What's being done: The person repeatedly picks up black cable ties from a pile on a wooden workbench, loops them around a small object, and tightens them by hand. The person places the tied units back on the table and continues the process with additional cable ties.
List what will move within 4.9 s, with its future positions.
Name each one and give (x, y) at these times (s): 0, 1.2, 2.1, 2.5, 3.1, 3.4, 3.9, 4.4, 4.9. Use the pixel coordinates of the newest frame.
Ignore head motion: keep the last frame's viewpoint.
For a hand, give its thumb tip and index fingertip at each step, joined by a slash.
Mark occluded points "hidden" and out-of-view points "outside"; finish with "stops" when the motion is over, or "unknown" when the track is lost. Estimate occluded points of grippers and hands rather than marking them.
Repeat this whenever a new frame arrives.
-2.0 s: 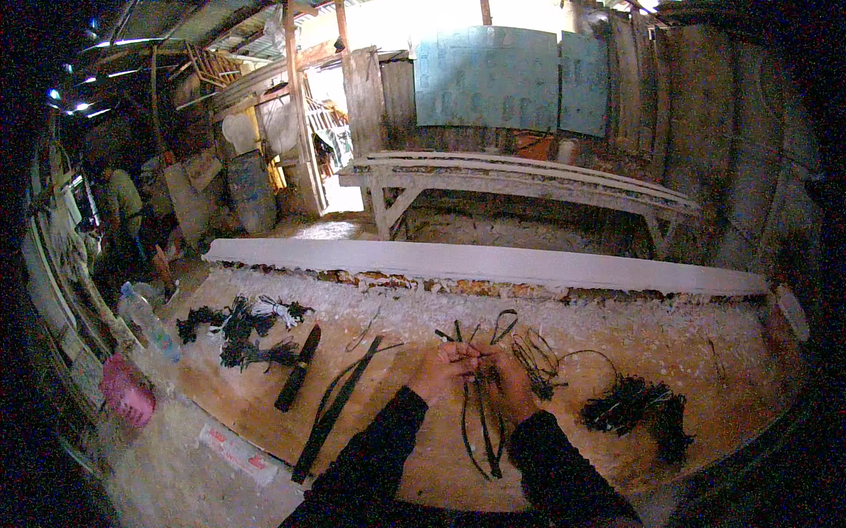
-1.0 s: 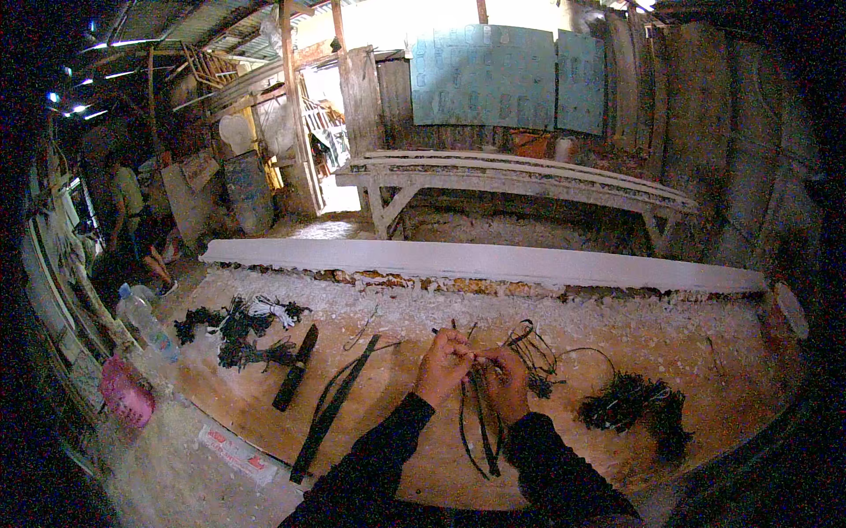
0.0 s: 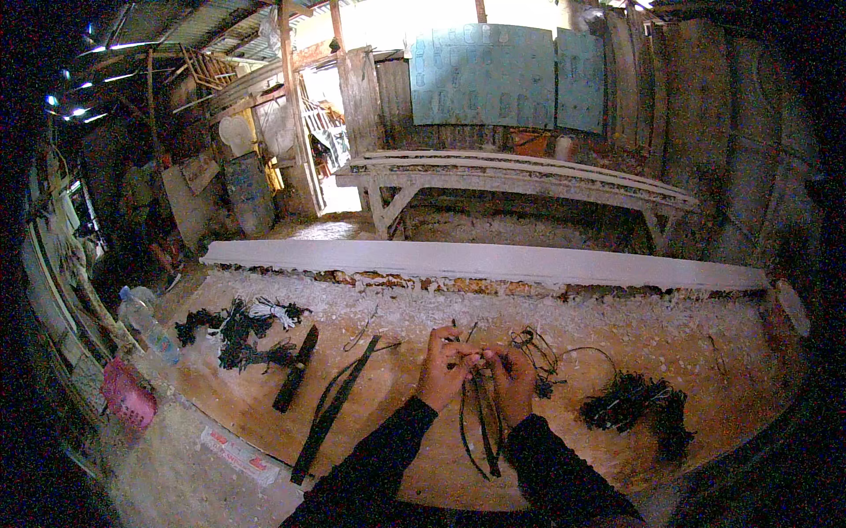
left hand: (476, 355)/(458, 334) (475, 358)/(471, 351) (473, 356)/(474, 347) (479, 360)/(483, 353) (471, 357)/(467, 353) (461, 351)/(457, 349) (468, 354)/(468, 346) (474, 357)/(473, 351) (472, 357)/(472, 355)

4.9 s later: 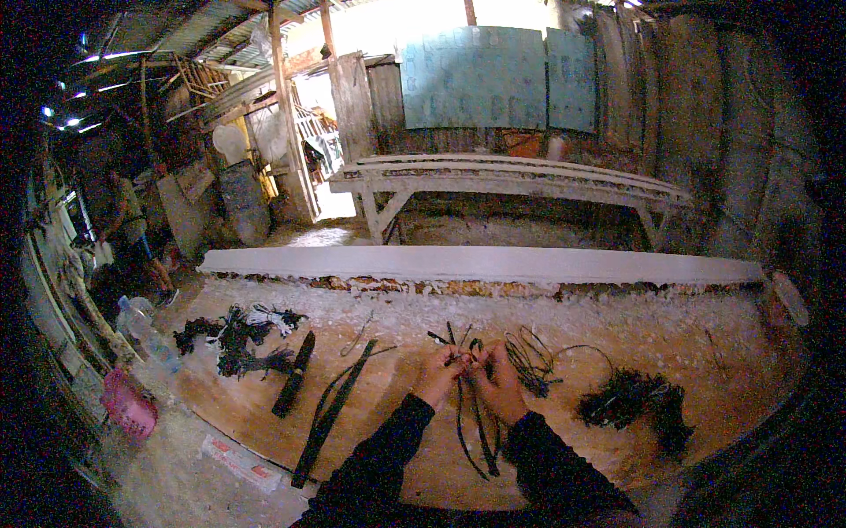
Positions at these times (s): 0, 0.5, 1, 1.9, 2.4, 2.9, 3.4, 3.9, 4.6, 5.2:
black plastic strip: (475, 351) (481, 355) (476, 361) (464, 357) (481, 360) (489, 364) (439, 365) (463, 352) (476, 348) (459, 354)
left hand: (468, 358)/(468, 356) (471, 364)/(472, 347) (468, 363)/(468, 365) (446, 348)/(440, 349) (472, 371)/(463, 367) (477, 370)/(467, 370) (422, 339)/(421, 338) (455, 358)/(454, 357) (452, 355)/(447, 356) (444, 353)/(438, 350)
right hand: (477, 366)/(482, 359) (505, 346)/(507, 336) (473, 362)/(478, 350) (497, 352)/(489, 344) (485, 362)/(499, 342) (507, 346)/(510, 335) (459, 388)/(456, 387) (476, 372)/(484, 369) (503, 352)/(503, 348) (473, 377)/(477, 374)

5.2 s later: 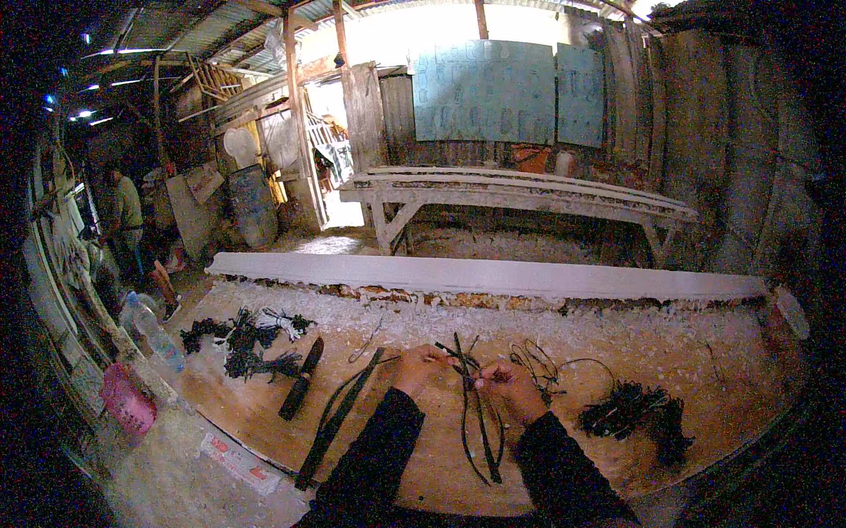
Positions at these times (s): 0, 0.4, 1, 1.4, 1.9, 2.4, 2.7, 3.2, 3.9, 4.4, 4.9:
black plastic strip: (465, 364) (503, 376) (452, 373) (467, 363) (502, 376) (449, 373) (466, 364) (500, 374) (466, 367) (506, 378) (452, 372)
left hand: (450, 363)/(443, 360) (491, 406)/(486, 400) (434, 352)/(431, 350) (454, 365)/(452, 360) (491, 397)/(493, 390) (435, 351)/(433, 350) (452, 361)/(447, 358) (487, 390)/(483, 388) (449, 361)/(446, 360) (497, 396)/(492, 393) (438, 351)/(432, 353)
right hand: (479, 386)/(482, 384) (513, 356)/(520, 355) (471, 389)/(470, 386) (480, 383)/(486, 382) (520, 355)/(523, 350) (465, 399)/(463, 395) (479, 385)/(484, 385) (519, 356)/(522, 350) (480, 386)/(484, 389) (517, 358)/(519, 352) (470, 396)/(468, 393)

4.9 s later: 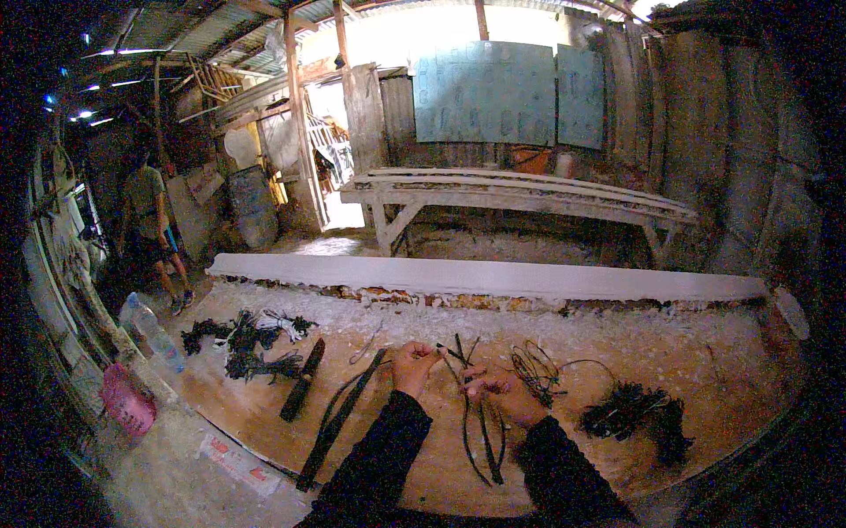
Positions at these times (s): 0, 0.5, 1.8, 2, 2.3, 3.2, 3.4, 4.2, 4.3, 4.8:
black plastic strip: (453, 374) (479, 370) (458, 380) (467, 373) (504, 378) (476, 365) (454, 372) (474, 366) (476, 365) (449, 381)
left hand: (439, 352)/(433, 354) (468, 377)/(465, 376) (450, 361)/(451, 361) (461, 369)/(461, 367) (495, 397)/(494, 392) (446, 354)/(443, 353) (438, 347)/(434, 347) (448, 357)/(447, 357) (443, 354)/(443, 355) (430, 348)/(428, 348)
right hand: (472, 397)/(469, 394) (493, 374)/(496, 373) (466, 409)/(462, 407) (475, 393)/(480, 393) (513, 361)/(521, 361) (496, 372)/(498, 372) (472, 396)/(470, 391) (495, 369)/(493, 372) (500, 364)/(498, 370) (463, 403)/(461, 401)

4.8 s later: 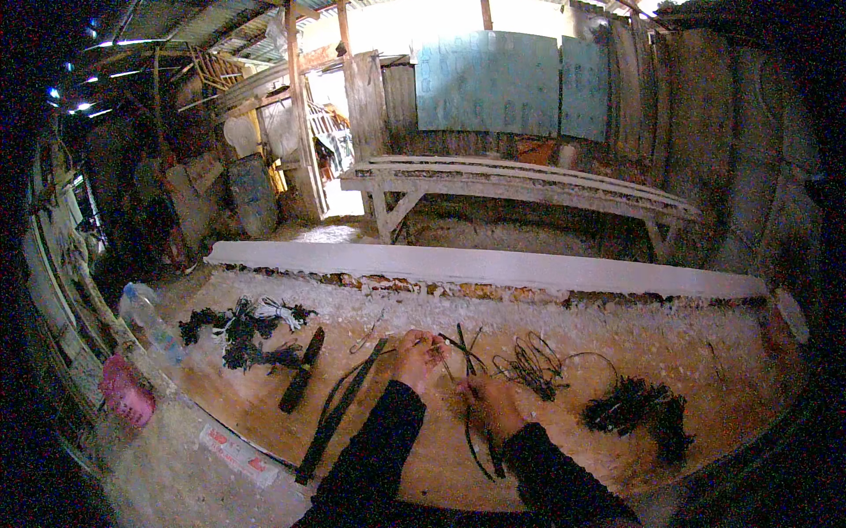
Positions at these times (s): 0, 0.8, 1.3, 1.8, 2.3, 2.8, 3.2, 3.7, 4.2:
black plastic strip: (451, 372) (510, 359) (511, 357) hidden hidden hidden hidden hidden hidden
black plastic strip: (467, 414) (467, 414) (454, 403) (455, 392) (466, 372) (454, 339) (429, 350) (427, 347) (443, 357)
left hand: (432, 338)/(430, 338) (465, 354)/(456, 354) (466, 379)/(459, 374) (460, 369)/(456, 363) (465, 386)/(473, 365) (420, 352)/(431, 339) (413, 354)/(419, 347) (405, 348)/(410, 344) (402, 347)/(408, 341)
right hand: (465, 394)/(463, 392) (521, 354)/(526, 353) (509, 362)/(517, 341) (486, 373)/(488, 360) (504, 369)/(503, 359) (494, 377)/(490, 363) (496, 364)/(478, 373) (486, 374)/(474, 383) (472, 391)/(469, 397)

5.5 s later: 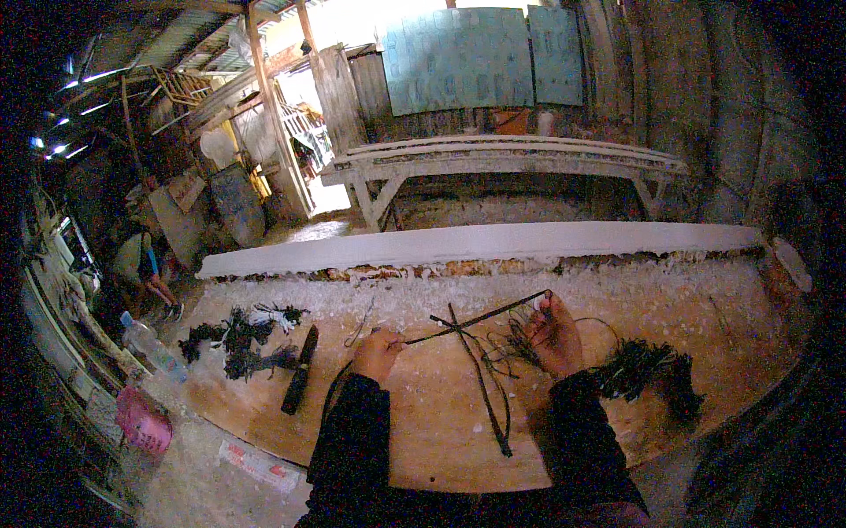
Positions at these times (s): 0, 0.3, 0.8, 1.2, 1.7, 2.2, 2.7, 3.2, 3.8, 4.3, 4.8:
black plastic strip: (476, 319) (473, 278) (466, 290) (462, 292) (460, 290) (445, 292) (426, 297) (425, 296) (415, 304) (409, 308) (447, 299)
left hand: (401, 346)/(400, 340) (424, 343)/(422, 343) (460, 349)/(460, 348) (463, 350)/(463, 349) (463, 349)/(465, 348) (456, 350)/(462, 353) (453, 347)/(457, 349) (447, 345)/(452, 347) (454, 346)/(459, 346) (455, 346)/(457, 348) (457, 351)/(451, 348)
right hand: (557, 299)/(549, 295) (534, 308)/(528, 309) (476, 350)/(475, 350) (474, 351)/(474, 351) (471, 352)/(474, 351) (468, 358)/(471, 355) (469, 356)/(467, 350) (463, 370)/(455, 356) (473, 355)/(471, 348) (475, 357)/(472, 351) (471, 354)/(467, 358)

